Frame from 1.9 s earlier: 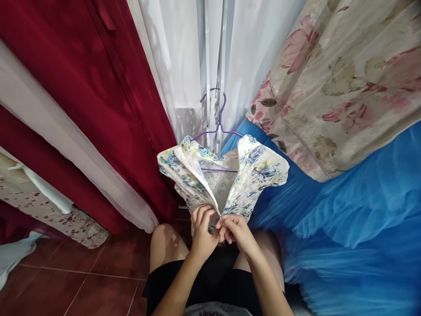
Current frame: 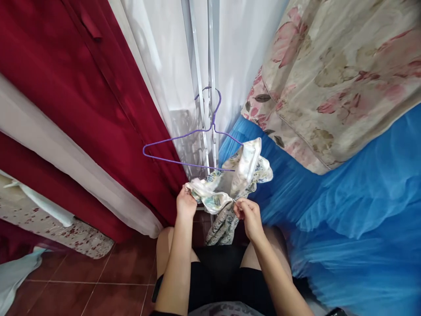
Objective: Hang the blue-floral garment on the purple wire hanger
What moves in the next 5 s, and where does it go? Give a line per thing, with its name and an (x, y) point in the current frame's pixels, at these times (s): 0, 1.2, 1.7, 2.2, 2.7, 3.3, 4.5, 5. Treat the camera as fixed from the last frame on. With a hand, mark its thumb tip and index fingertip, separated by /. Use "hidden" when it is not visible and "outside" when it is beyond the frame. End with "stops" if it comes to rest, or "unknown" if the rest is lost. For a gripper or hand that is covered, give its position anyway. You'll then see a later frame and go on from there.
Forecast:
blue-floral white garment: (228, 190) (256, 182) (224, 192) (211, 181) (216, 194) (222, 197) hidden hidden
purple wire hanger: (205, 143) (205, 143) (205, 143) (205, 143) (205, 143) (212, 136) hidden hidden
right hand: (237, 201)/(235, 210) (258, 124)/(261, 126) (251, 145)/(248, 145) (248, 145)/(246, 145) (248, 151)/(247, 154) (275, 158)/(273, 168) unknown

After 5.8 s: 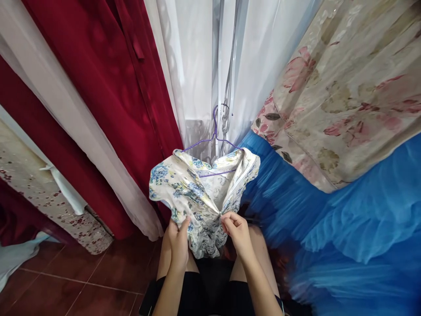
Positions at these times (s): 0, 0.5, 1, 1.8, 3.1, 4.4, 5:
blue-floral white garment: (203, 199) (212, 191) (214, 186) (219, 187) (222, 193) (215, 181) (230, 211)
left hand: (189, 216)/(182, 209) (214, 212)/(208, 203) (208, 187)/(209, 188) (211, 187)/(209, 185) (219, 150)/(220, 150) (171, 141)/(160, 137) (219, 186)/(213, 185)
right hand: (223, 218)/(224, 226) (224, 223)/(222, 231) (220, 221)/(220, 231) (219, 226)/(219, 235) (228, 222)/(237, 232) (217, 184)/(221, 189) (223, 217)/(223, 214)

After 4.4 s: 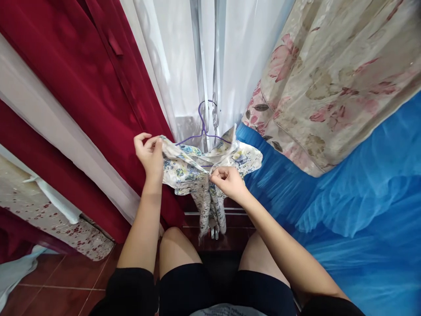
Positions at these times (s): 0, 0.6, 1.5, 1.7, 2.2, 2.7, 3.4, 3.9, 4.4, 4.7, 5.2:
blue-floral white garment: (209, 176) (226, 203) (256, 217) (249, 195) (211, 191) (211, 185) (217, 184) (173, 242) (229, 197) (221, 198) (212, 188)
purple wire hanger: (205, 139) (205, 139) (205, 139) (205, 139) (205, 139) (205, 139) (192, 132) (180, 185) (234, 130) (216, 143) (218, 137)
left hand: (161, 140)/(150, 137) (213, 181)/(207, 180) (235, 233)/(234, 230) (219, 207)/(211, 215) (179, 177)/(178, 184) (154, 139)/(159, 137) (177, 144)/(168, 153) (202, 150)/(214, 176) (177, 169)/(195, 167) (190, 195)/(189, 188) (204, 207)/(201, 200)
right hand: (211, 178)/(216, 183) (220, 210)/(219, 207) (257, 193)/(273, 199) (266, 162)/(272, 165) (227, 147)/(228, 152) (232, 151)/(231, 150) (256, 131)/(248, 142) (238, 185)/(231, 181) (289, 156)/(285, 162) (274, 157)/(271, 164) (223, 208)/(222, 213)

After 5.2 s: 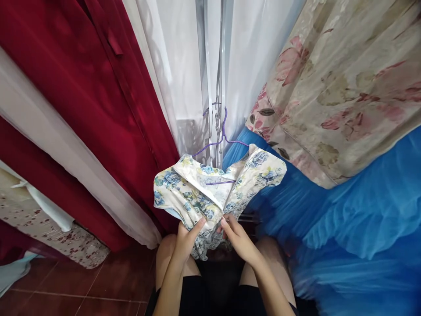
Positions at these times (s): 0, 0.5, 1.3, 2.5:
blue-floral white garment: (214, 197) (220, 197) (224, 198) (238, 195)
left hand: (205, 220)/(201, 210) (204, 228)/(192, 219) (230, 241)/(236, 243) (195, 188)/(196, 194)
right hand: (225, 221)/(224, 226) (220, 227)/(224, 238) (232, 162)/(231, 169) (255, 204)/(252, 208)

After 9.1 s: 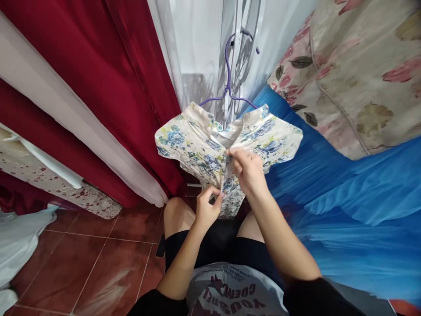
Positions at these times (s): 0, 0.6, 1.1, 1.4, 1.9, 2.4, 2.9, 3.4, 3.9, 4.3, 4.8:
blue-floral white garment: (225, 154) (226, 159) (222, 145) (235, 156) (242, 185) (272, 192) (242, 166) (225, 161) (229, 161) (234, 173) (189, 207)
purple wire hanger: (228, 99) (228, 99) (228, 99) (228, 99) (228, 99) (228, 99) (228, 99) (228, 99) (231, 95) (183, 96) (202, 144)
left hand: (222, 194)/(221, 197) (223, 144)/(225, 129) (143, 114)/(150, 116) (182, 144)/(184, 140) (248, 164)/(245, 164) (226, 199)/(215, 204) (206, 174)/(199, 181) (152, 126)/(156, 122) (167, 105)/(175, 107) (179, 89)/(185, 107) (252, 126)/(252, 122)
right hand: (230, 149)/(231, 159) (239, 132)/(239, 141) (226, 157)/(230, 164) (226, 178)/(228, 183) (229, 190)/(225, 189) (301, 164)/(297, 163) (260, 99)/(258, 103) (258, 111)/(252, 106) (287, 128)/(285, 135) (289, 166)/(250, 158) (268, 161)/(259, 170)

